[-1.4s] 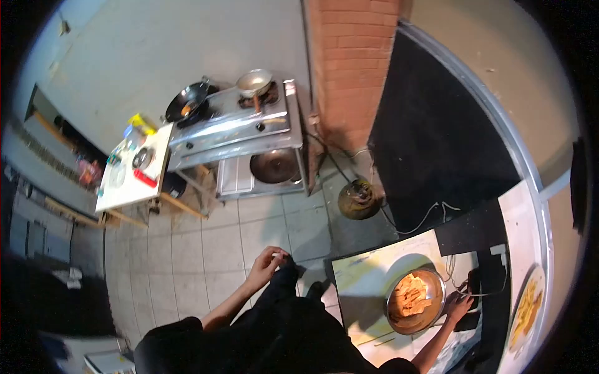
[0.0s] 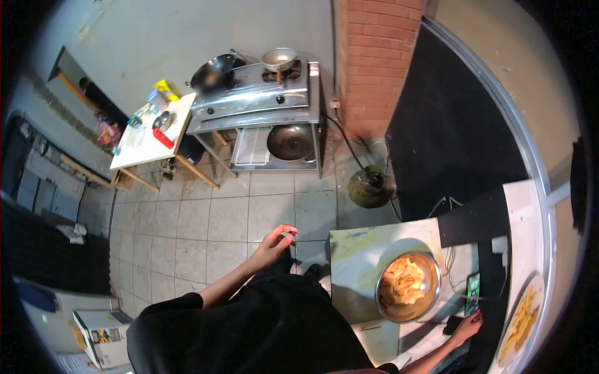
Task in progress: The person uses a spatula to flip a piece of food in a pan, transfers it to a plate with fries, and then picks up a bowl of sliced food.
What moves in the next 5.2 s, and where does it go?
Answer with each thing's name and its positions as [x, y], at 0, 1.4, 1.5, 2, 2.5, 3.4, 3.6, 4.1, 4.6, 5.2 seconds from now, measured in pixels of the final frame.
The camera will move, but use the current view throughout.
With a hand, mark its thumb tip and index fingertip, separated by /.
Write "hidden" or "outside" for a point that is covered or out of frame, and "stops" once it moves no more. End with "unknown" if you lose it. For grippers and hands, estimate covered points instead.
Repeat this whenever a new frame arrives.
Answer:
slotted metal spatula: [215, 79] [215, 79] [215, 79] [215, 79] [215, 79] [215, 79] [215, 79] [216, 79] [213, 71] [214, 64]
left hand: [291, 237]/[297, 232] [243, 285]/[254, 273] [249, 264]/[258, 244] [191, 197]/[227, 200] [184, 196]/[185, 183] [175, 129]/[180, 129] [172, 115]/[177, 115] [172, 96]/[176, 96] [172, 93]/[175, 94] [173, 88]/[177, 88]
right hand: [478, 311]/[478, 311] [247, 235]/[240, 215] [243, 239]/[234, 216] [221, 217]/[230, 195] [187, 182]/[180, 186] unknown

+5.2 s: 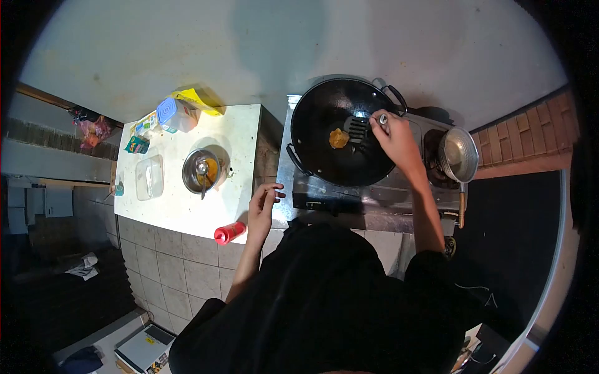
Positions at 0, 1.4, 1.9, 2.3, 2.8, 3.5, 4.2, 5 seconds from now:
slotted metal spatula: [366, 127] [363, 140] [354, 136] [354, 125] [375, 147] [374, 130] [377, 120] [374, 133]
golden fried piece of food: [339, 138] [337, 129] [322, 121] [327, 132] [335, 133] [342, 133] [338, 137] [338, 137]
left hand: [274, 190]/[282, 188] [264, 187]/[278, 194] [241, 178]/[254, 186] [231, 175]/[244, 184] [253, 167]/[267, 176] [291, 190]/[304, 197] [289, 202]/[300, 209] [273, 209]/[287, 214]
right hand: [375, 121]/[378, 121] [375, 129]/[375, 133] [370, 125]/[371, 130] [365, 117]/[369, 119] [387, 128]/[393, 135] [392, 122]/[392, 123] [396, 119]/[395, 115] [395, 115]/[393, 119]

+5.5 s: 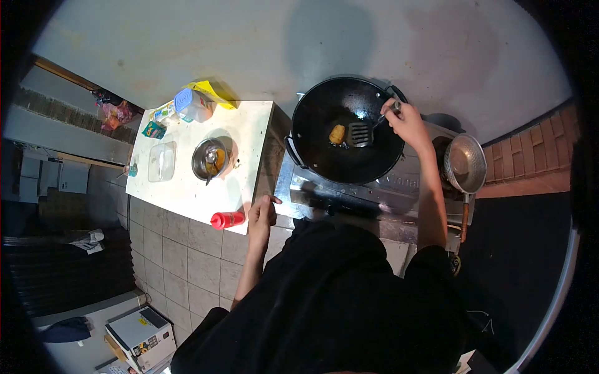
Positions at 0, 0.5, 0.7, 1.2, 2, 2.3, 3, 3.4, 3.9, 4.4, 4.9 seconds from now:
slotted metal spatula: [373, 127] [365, 130] [367, 130] [357, 124] [363, 124] [374, 129] [388, 130] [375, 124] [360, 124] [365, 145] [363, 132]
right hand: [389, 110]/[388, 113] [388, 110]/[386, 117] [390, 110]/[387, 117] [379, 105]/[377, 112] [383, 114]/[381, 117] [396, 118]/[394, 121] [400, 122]/[401, 122] [385, 106]/[388, 109] [383, 110]/[379, 115] [385, 121]/[387, 131] [381, 120]/[382, 124]

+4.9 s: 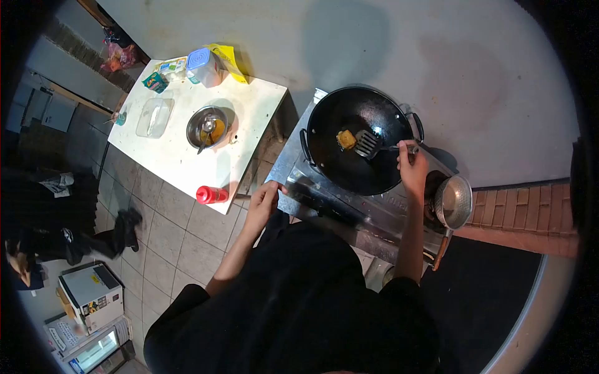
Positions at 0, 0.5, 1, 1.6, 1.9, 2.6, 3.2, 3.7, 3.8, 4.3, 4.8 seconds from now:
slotted metal spatula: [381, 148] [359, 158] [357, 157] [369, 151] [380, 129] [371, 153] [366, 155] [363, 150] [363, 150] [364, 145] [371, 156]
golden fried piece of food: [346, 139] [346, 139] [337, 130] [327, 123] [327, 123] [327, 123] [327, 123] [339, 123] [340, 122] [345, 126] [355, 140]
left hand: [275, 182]/[286, 193] [254, 170]/[265, 183] [246, 162]/[256, 175] [258, 153]/[269, 166] [271, 156]/[281, 169] [259, 149]/[268, 161] [253, 151]/[262, 164] [247, 148]/[256, 162] [247, 148]/[255, 161] [252, 143]/[261, 156] [256, 136]/[264, 150]
right hand: [402, 143]/[401, 147] [375, 156]/[381, 160] [371, 162]/[375, 166] [384, 154]/[386, 156] [390, 149]/[391, 145] [385, 175]/[387, 171] [373, 134]/[383, 150] [380, 145]/[383, 151] [381, 147]/[384, 152] [388, 154]/[387, 156] [398, 158]/[397, 160]

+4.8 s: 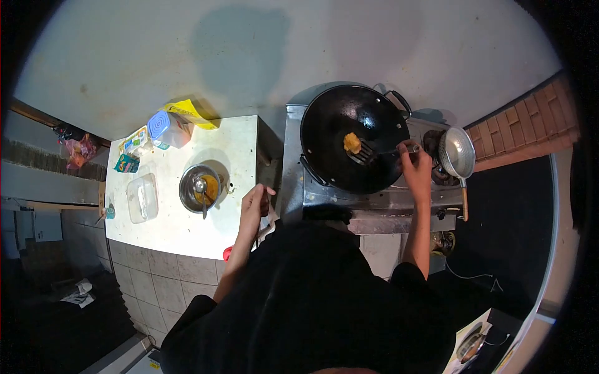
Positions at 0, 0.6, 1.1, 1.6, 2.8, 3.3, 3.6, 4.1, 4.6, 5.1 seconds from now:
slotted metal spatula: [377, 154] [370, 146] [377, 140] [392, 152] [388, 153] [406, 138] [409, 145] [405, 151] [402, 153] [385, 151]
left hand: [261, 185]/[274, 194] [260, 185]/[274, 194] [259, 195]/[273, 202] [280, 204]/[298, 222] [306, 213]/[322, 232] [294, 193]/[311, 214] [305, 178]/[317, 194] [311, 190]/[325, 210] [312, 198]/[328, 217] [315, 201]/[330, 219]
right hand: [402, 146]/[401, 148] [392, 141]/[393, 141] [395, 144]/[395, 141] [406, 137]/[409, 140] [401, 130]/[403, 147] [413, 133]/[414, 143] [416, 152]/[416, 160] [419, 161]/[416, 169] [414, 162]/[414, 170] [393, 169]/[395, 173]

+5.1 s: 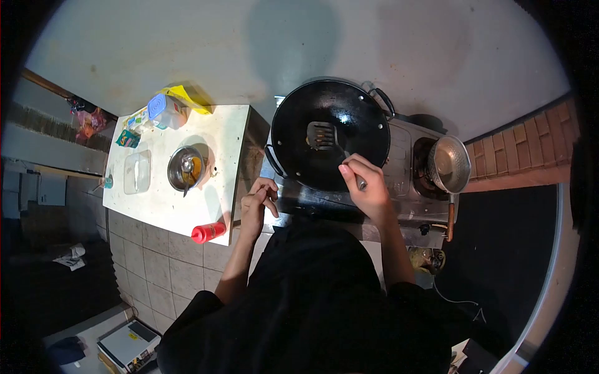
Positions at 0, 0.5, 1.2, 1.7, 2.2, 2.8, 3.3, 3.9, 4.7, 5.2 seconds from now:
slotted metal spatula: [337, 146] [351, 139] [352, 144] [354, 141] [352, 143] [331, 147] [361, 126] [354, 141] [344, 141] [367, 139]
golden fried piece of food: [318, 138] [318, 138] [318, 138] [318, 138] [318, 138] [318, 138] [318, 138] [317, 141] [306, 148] [323, 140]
right hand: [344, 166]/[348, 171] [354, 161]/[359, 166] [356, 161]/[360, 165] [355, 158]/[360, 163] [354, 162]/[360, 167] [335, 174]/[341, 174] [367, 142]/[369, 147] [373, 137]/[371, 153] [371, 145]/[370, 163] [389, 147]/[387, 164]

